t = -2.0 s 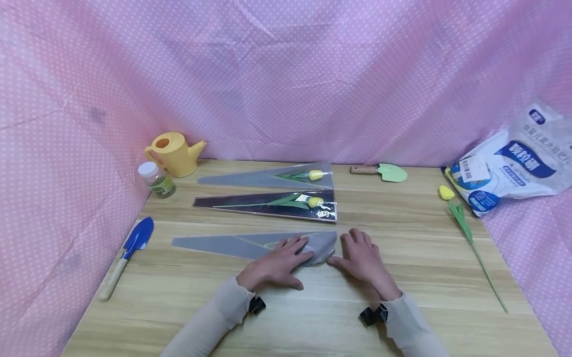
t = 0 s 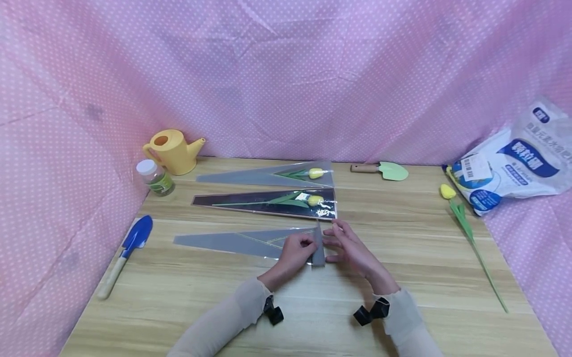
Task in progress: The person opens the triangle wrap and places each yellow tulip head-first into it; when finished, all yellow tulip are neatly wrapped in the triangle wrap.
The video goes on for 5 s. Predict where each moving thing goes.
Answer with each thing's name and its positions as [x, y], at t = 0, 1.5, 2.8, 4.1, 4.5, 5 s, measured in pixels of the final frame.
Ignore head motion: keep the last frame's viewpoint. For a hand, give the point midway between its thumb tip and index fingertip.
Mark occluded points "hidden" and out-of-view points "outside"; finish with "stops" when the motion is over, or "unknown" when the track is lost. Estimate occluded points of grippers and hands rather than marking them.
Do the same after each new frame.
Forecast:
right hand: [332, 223] [327, 229] [337, 241] [393, 216] [435, 220] [485, 240]

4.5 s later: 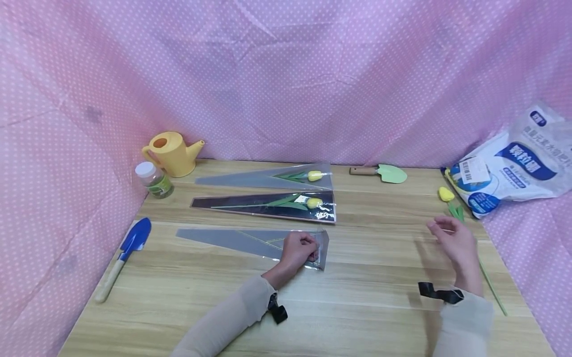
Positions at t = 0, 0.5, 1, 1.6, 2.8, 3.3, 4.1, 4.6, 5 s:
yellow tulip with green stem: [469, 240] [469, 240] [470, 241] [470, 245] [443, 234] [431, 230] [416, 218] [403, 217] [398, 217]
right hand: [434, 223] [483, 242] [481, 254] [479, 259] [449, 243] [431, 239] [411, 228] [395, 222] [388, 220]

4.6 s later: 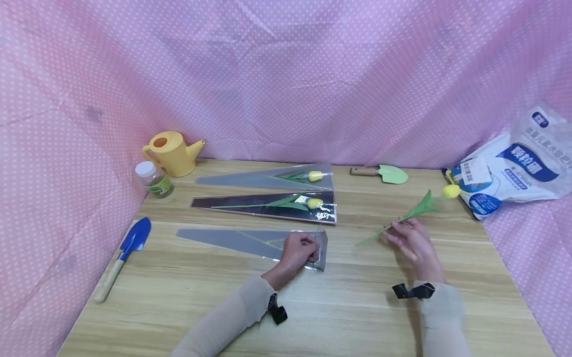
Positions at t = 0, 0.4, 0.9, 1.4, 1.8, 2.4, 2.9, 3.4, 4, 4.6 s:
yellow tulip with green stem: [404, 218] [399, 218] [399, 221] [396, 231] [397, 238] [406, 239] [397, 240] [383, 240] [376, 240] [361, 238]
right hand: [396, 223] [389, 220] [384, 221] [379, 230] [380, 237] [384, 237] [374, 239] [366, 238] [373, 236] [364, 235]

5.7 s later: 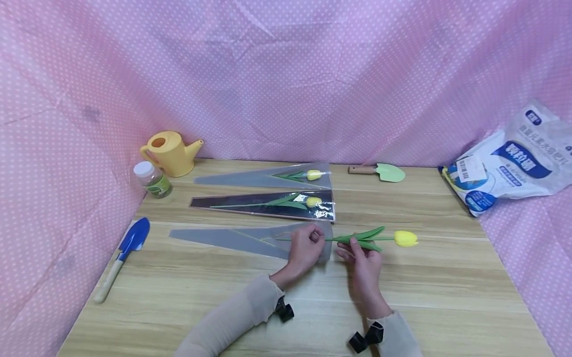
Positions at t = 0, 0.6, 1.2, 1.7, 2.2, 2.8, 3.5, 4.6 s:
yellow tulip with green stem: [340, 239] [334, 239] [330, 240] [330, 241] [325, 243] [320, 241] [313, 240] [306, 240]

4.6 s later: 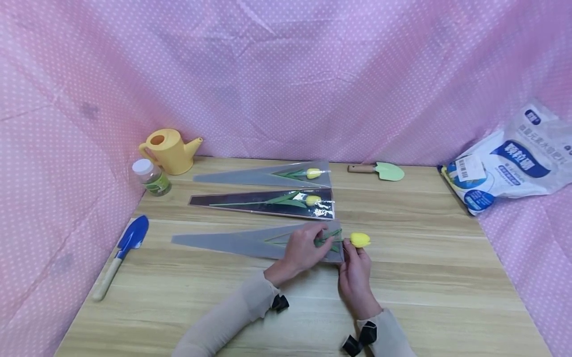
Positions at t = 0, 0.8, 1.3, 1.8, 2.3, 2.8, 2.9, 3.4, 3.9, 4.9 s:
translucent gray triangular flower wrap: [261, 244] [276, 236] [277, 236] [276, 239] [272, 239] stops
yellow tulip with green stem: [306, 239] [312, 236] [312, 236] [312, 239] [307, 237] [305, 238] [303, 238] [295, 238] [294, 239] [290, 238]
left hand: [331, 236] [301, 236] [300, 234] [305, 239] stops
right hand: [347, 239] [362, 236] [362, 237] [363, 235] [364, 233] [363, 233] [361, 234] [354, 233] [357, 236] [359, 238]

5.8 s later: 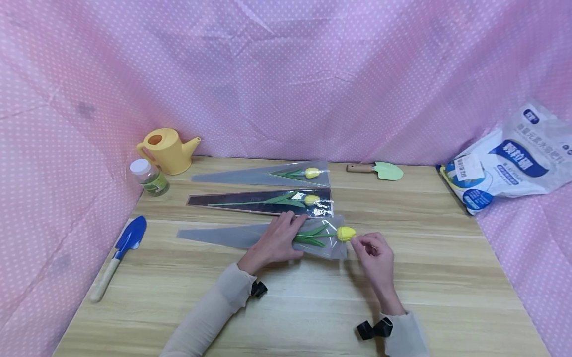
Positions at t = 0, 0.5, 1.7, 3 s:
translucent gray triangular flower wrap: [265, 237] [265, 237] [265, 237] [255, 233]
yellow tulip with green stem: [287, 237] [286, 237] [279, 237] [262, 234]
right hand: [353, 243] [343, 248] [352, 236] [333, 252]

